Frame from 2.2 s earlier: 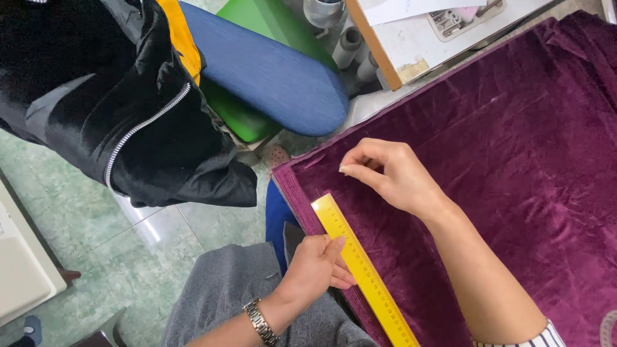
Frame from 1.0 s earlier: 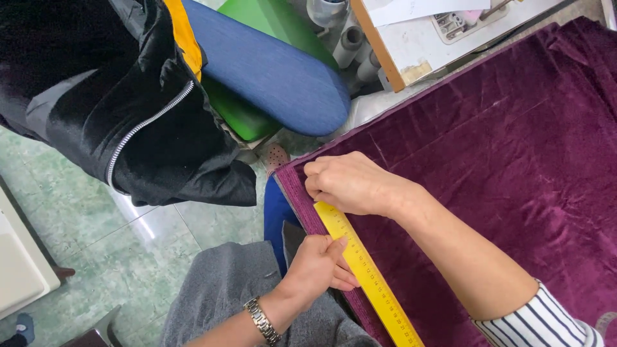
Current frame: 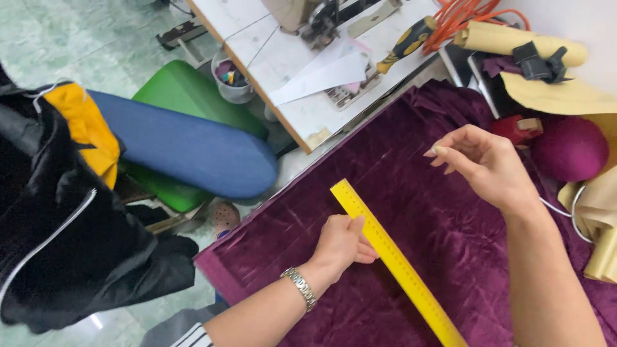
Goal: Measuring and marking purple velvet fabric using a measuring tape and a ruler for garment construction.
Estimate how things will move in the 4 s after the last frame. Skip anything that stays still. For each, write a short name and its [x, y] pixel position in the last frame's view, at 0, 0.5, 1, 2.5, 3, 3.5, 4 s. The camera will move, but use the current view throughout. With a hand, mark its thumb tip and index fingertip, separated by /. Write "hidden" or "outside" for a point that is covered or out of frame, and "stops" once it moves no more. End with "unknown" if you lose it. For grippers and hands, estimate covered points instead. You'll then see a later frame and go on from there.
yellow ruler: [403, 272] [430, 234] [433, 229] [440, 231] [420, 241] [370, 266] [340, 240]
small white tailor's chalk: [433, 151] [410, 127] [399, 134] hidden hidden [401, 234] [340, 203]
left hand: [362, 217]/[367, 229] [385, 185]/[389, 202] [392, 183]/[395, 199] [392, 183]/[401, 203] [362, 201]/[370, 214] [251, 290]/[239, 301] [247, 312]/[241, 278]
right hand: [435, 152]/[436, 152] [413, 132]/[408, 124] [401, 135]/[396, 131] [371, 156]/[365, 156] [431, 194]/[432, 199] [406, 242]/[407, 234] [346, 207]/[346, 201]

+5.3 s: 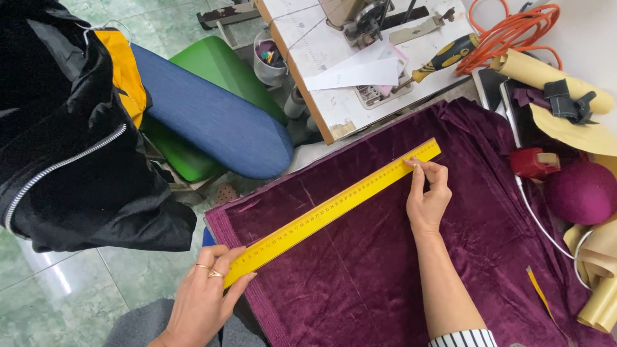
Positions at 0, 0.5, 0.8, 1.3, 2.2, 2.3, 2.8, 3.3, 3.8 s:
small white tailor's chalk: [414, 163] [414, 163] [414, 163] [413, 166] [414, 167] [415, 166] [414, 165] [414, 166] [392, 164]
left hand: [250, 277]/[242, 248] [251, 276]/[243, 248] [252, 276]/[244, 248] [254, 278]/[244, 255] [260, 278]/[256, 261] [274, 277]/[273, 260] [302, 274]/[314, 251] [302, 275]/[316, 249] [300, 279]/[320, 249]
right hand: [417, 166]/[419, 167] [417, 166]/[419, 168] [418, 167]/[420, 167] [420, 167]/[421, 170] [420, 168]/[422, 171] [420, 168]/[422, 171] [418, 168]/[420, 170] [418, 168]/[420, 171] [392, 165]/[394, 168]

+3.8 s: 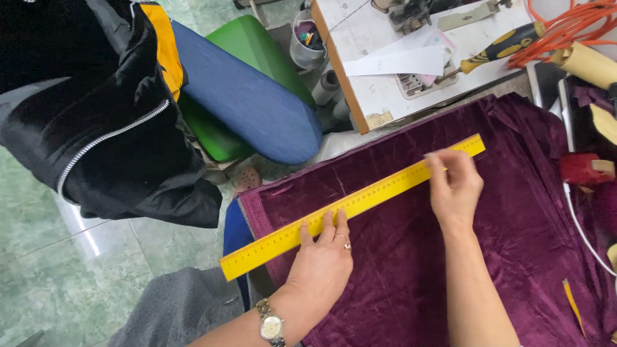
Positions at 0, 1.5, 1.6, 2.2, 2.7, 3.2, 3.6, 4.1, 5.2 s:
yellow ruler: [360, 202] [371, 197] [372, 197] [360, 201] [359, 204] [347, 210] [356, 205] stops
small white tailor's chalk: [429, 156] hidden hidden hidden hidden hidden [476, 130] hidden hidden
left hand: [323, 264]/[344, 237] [327, 257]/[341, 228] [326, 255]/[342, 229] [355, 250]/[355, 230] [351, 242]/[359, 221] [351, 246]/[358, 225] [388, 230]/[391, 211] [405, 217]/[411, 201] [402, 215]/[414, 196]
right hand: [429, 157]/[431, 160] [312, 211]/[319, 213] [327, 206]/[334, 207] [343, 197]/[352, 201] [358, 195]/[366, 194] [438, 147]/[438, 150] [472, 133]/[469, 124] [397, 172]/[398, 177] [402, 178]/[414, 177]

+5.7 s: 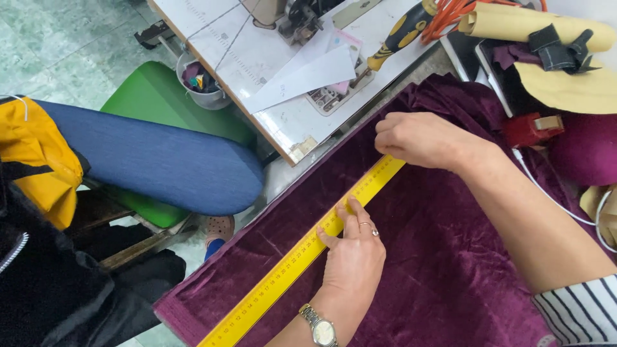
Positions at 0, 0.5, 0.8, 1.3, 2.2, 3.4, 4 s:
yellow ruler: [307, 251] [312, 244] [312, 245] [315, 244] [328, 219] hidden outside
left hand: [353, 244]/[363, 212] [374, 230]/[378, 206] [379, 217]/[379, 197] [379, 215]/[381, 190] [369, 229]/[363, 187] unknown
right hand: [381, 154]/[394, 157] [373, 162]/[382, 165] [366, 173]/[368, 175] [382, 155]/[381, 158] [455, 170]/[449, 174] outside outside

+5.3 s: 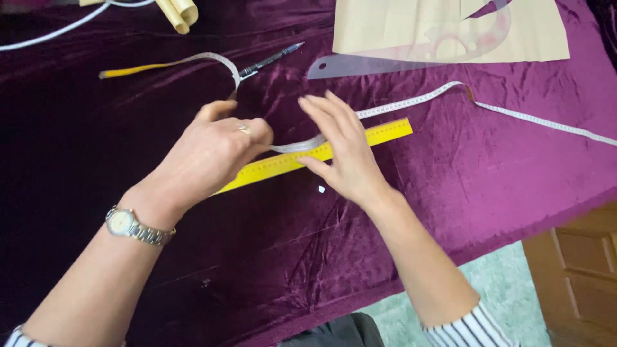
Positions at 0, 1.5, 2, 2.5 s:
white and yellow measuring tape: [294, 147] [318, 262] [329, 271] [293, 267]
left hand: [263, 148]/[255, 148] [146, 190]/[143, 193] unknown
right hand: [304, 159]/[303, 107] [424, 245]/[425, 250] [428, 248]/[427, 252] [450, 222]/[454, 229]

